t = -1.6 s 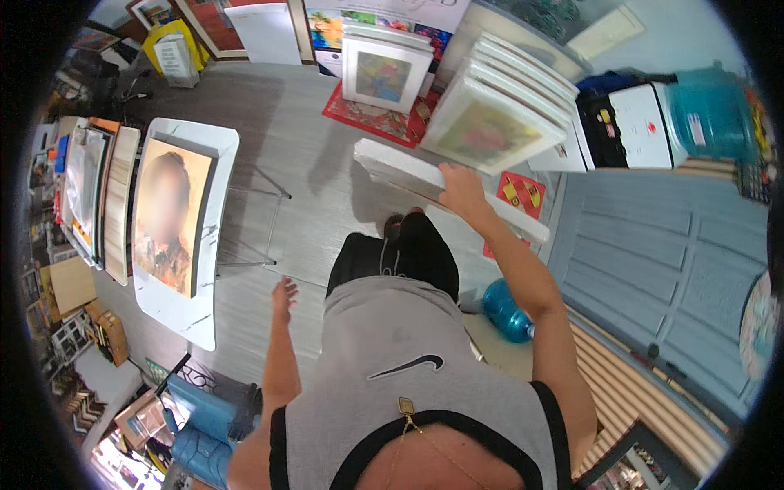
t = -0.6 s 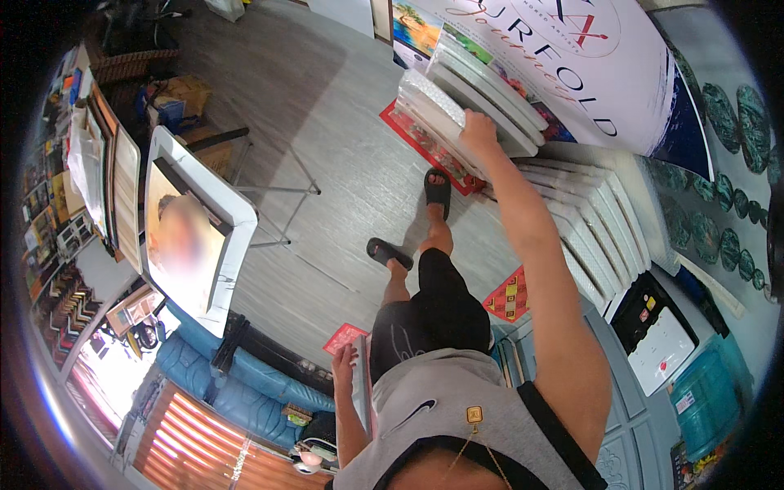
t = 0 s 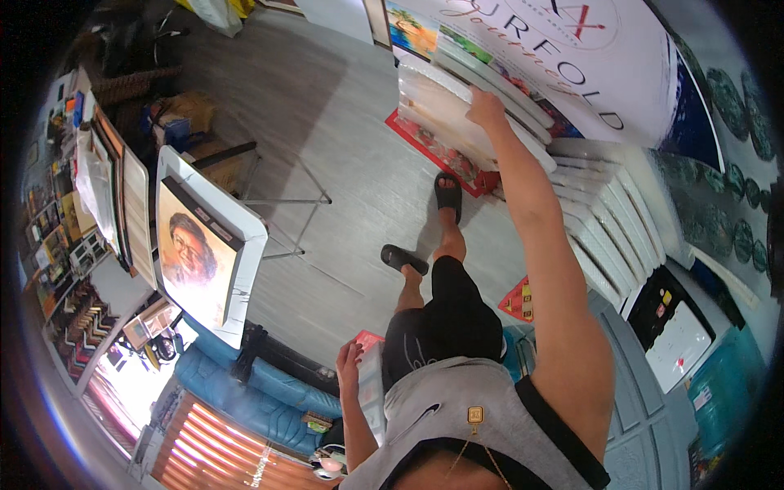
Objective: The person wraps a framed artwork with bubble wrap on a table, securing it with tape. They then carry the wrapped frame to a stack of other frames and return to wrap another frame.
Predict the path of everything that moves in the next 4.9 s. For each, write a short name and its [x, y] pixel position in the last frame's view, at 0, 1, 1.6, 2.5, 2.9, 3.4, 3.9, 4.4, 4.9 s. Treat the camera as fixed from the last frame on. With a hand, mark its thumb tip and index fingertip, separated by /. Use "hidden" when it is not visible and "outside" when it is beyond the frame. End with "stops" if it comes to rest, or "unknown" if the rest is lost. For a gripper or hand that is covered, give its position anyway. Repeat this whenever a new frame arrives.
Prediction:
bubble-wrapped white frame: [448, 121] [508, 269] [546, 256] hidden hidden hidden hidden hidden hidden
left hand: [352, 345]/[355, 340] [327, 358]/[328, 354] [413, 376]/[413, 370] [343, 393]/[347, 388] [293, 375]/[296, 369] [237, 367]/[240, 364] [207, 344]/[213, 344] [163, 330]/[165, 327] [169, 330]/[171, 328]
right hand: [475, 108]/[472, 94] [518, 272]/[516, 263] [562, 265]/[563, 253] [328, 315]/[329, 305] [220, 381]/[223, 378] [152, 436]/[152, 429] [109, 386]/[112, 381] [101, 364]/[100, 360] [102, 358]/[102, 353]

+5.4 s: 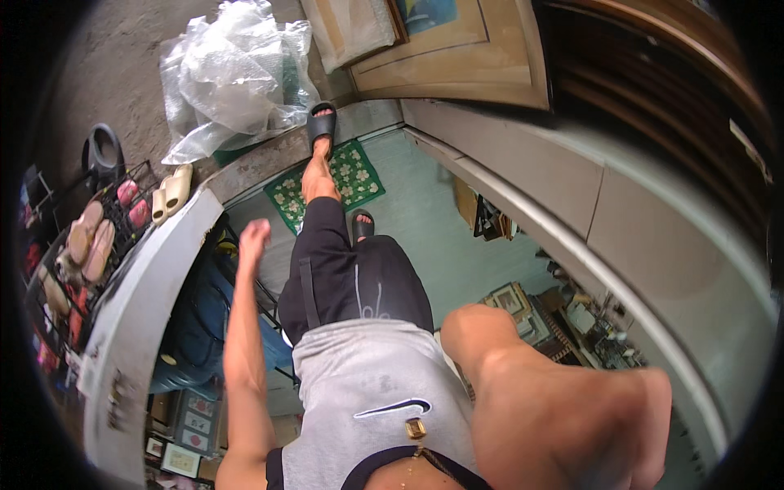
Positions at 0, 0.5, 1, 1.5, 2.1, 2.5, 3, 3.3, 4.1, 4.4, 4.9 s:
bubble-wrapped framed teal and red artwork with wooden back: [349, 28] [360, 31] [319, 45] [272, 50] [234, 159] [242, 200] [227, 157] [267, 191] [205, 125] [197, 72] [178, 6]
left hand: [266, 223]/[267, 222] outside [336, 14]/outside [251, 50]/[240, 45] [158, 201]/[162, 188] [168, 264]/[167, 247] [196, 258]/[186, 232] [218, 273]/[219, 246] [141, 237]/[133, 204] [143, 107]/[137, 101] [136, 13]/[132, 15]
right hand: outside outside outside outside [367, 110]/[371, 118] [366, 136]/[366, 150] [346, 71]/[350, 94] [336, 94]/[326, 130] outside/[284, 5] outside outside

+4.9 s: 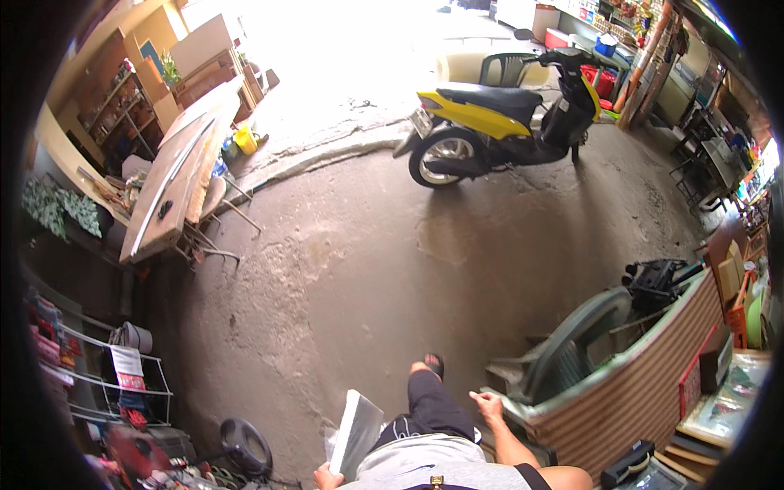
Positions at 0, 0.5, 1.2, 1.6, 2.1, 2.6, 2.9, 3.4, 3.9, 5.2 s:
bubble-wrapped framed teal and red artwork with wooden back: [354, 439] [316, 299] [322, 121] [342, 62] [380, 8] outside [437, 12] [440, 27] stops
left hand: [337, 473]/[331, 466] [308, 335]/[300, 329] [305, 126]/[304, 125] [326, 61]/[328, 61] [363, 1]/outside outside [417, 14]/[419, 13] [412, 26]/[419, 25] [425, 21]/[426, 20] [418, 21]/[417, 23]
right hand: [471, 395]/[477, 400] [416, 200]/[420, 206] [394, 125]/[394, 127] [388, 57]/[386, 67] [403, 19]/[399, 20] [431, 5]/[443, 10] [433, 13]/[445, 20] [435, 32]/[439, 34] [441, 29]/[444, 30] [429, 33]/[429, 35]

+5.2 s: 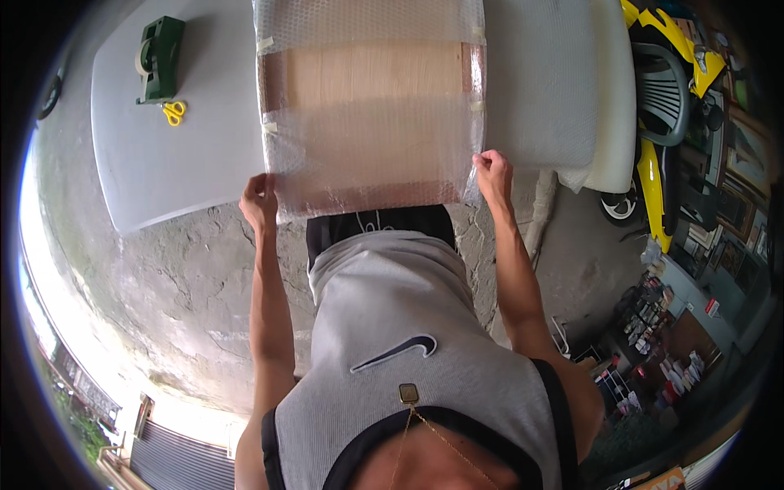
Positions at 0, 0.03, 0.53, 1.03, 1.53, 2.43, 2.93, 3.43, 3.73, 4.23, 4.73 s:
bubble-wrapped framed teal and red artwork with wooden back: [372, 96] [372, 96] [371, 89] [372, 88] [374, 81] [336, 85] [318, 92] [364, 83] [369, 83] stops
left hand: [270, 174]/[265, 175] [269, 174]/[264, 175] [264, 168]/[264, 169] [269, 124]/[257, 102] [264, 125]/[264, 114] [277, 123]/[275, 115] [272, 120]/[271, 117] [299, 108]/[279, 86] [473, 96]/[465, 79] [472, 103]/[466, 97] [464, 103]/[464, 97]
right hand: [474, 156]/[483, 158] [476, 156]/[483, 159] [478, 147]/[481, 150] [476, 100]/[478, 80] [318, 109]/[315, 88] [278, 123]/[289, 116] [276, 166]/[279, 161] [470, 90]/[472, 85] [477, 96]/[478, 95] [471, 95]/[471, 94] [467, 91]/[470, 97]

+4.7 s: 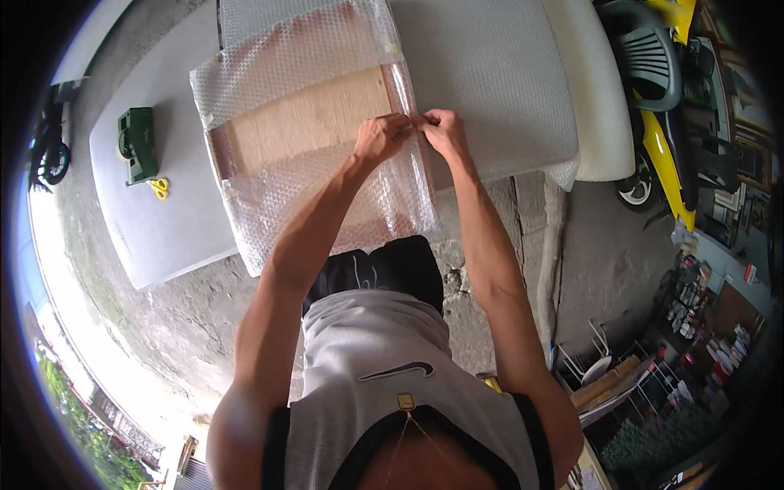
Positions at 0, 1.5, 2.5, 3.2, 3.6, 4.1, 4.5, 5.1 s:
bubble-wrapped framed teal and red artwork with wooden back: [312, 132] [305, 163] [293, 204] [289, 199] [261, 213] [267, 162] [276, 140] [283, 140]
left hand: [411, 131]/[410, 124] [271, 275]/[269, 269] [309, 326]/[300, 326] [319, 339]/[325, 338] [258, 333]/[270, 336] [215, 207]/[234, 216] [228, 155]/[240, 173] [239, 170]/[231, 171]
right hand: [413, 117]/[421, 122] [277, 259]/[276, 252] [279, 253]/[278, 248] [284, 247]/[278, 244] [286, 255]/[275, 251] [247, 168]/[231, 171] [241, 174]/[242, 163] [244, 165]/[251, 159]

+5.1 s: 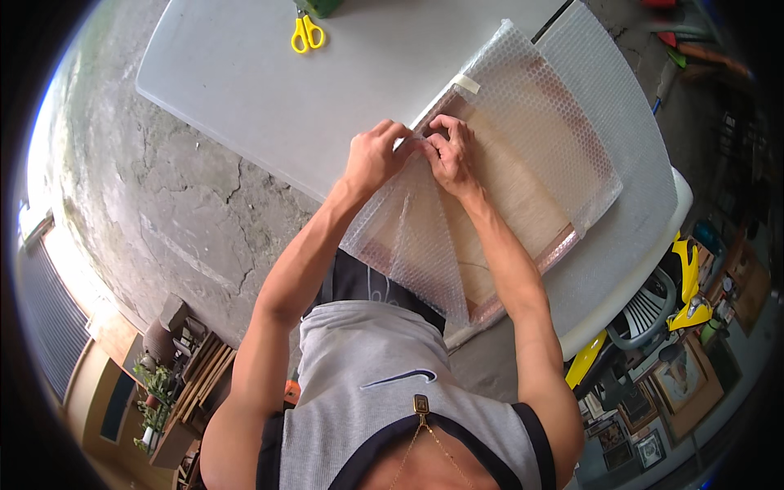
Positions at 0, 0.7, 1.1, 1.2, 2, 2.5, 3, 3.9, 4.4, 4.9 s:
bubble-wrapped framed teal and red artwork with wooden back: [484, 190] [480, 184] [483, 179] [483, 178] [476, 190] [474, 198] [475, 194] [475, 182] [467, 189] [464, 201]
strip of masking tape: hidden hidden hidden outside [414, 146] [411, 137] [412, 138] [404, 145] stops
strip of masking tape: hidden hidden hidden hidden hidden hidden hidden [297, 2] [332, 105] [366, 187]
left hand: [416, 145]/[407, 134] [414, 132]/[406, 129] [419, 121]/[409, 123] [420, 122]/[410, 124] [419, 128]/[416, 126] [410, 133]/[411, 123] [413, 126]/[399, 128] [367, 210]/[359, 208] [366, 205]/[359, 204] [362, 184]/[358, 177]
right hand: [421, 145]/[429, 145] [409, 114]/[420, 112] outside outside [423, 146]/[423, 139] [419, 131]/[419, 127] [417, 132]/[416, 120] outside/[297, 3] [337, 116]/[342, 113] [371, 189]/[371, 182]

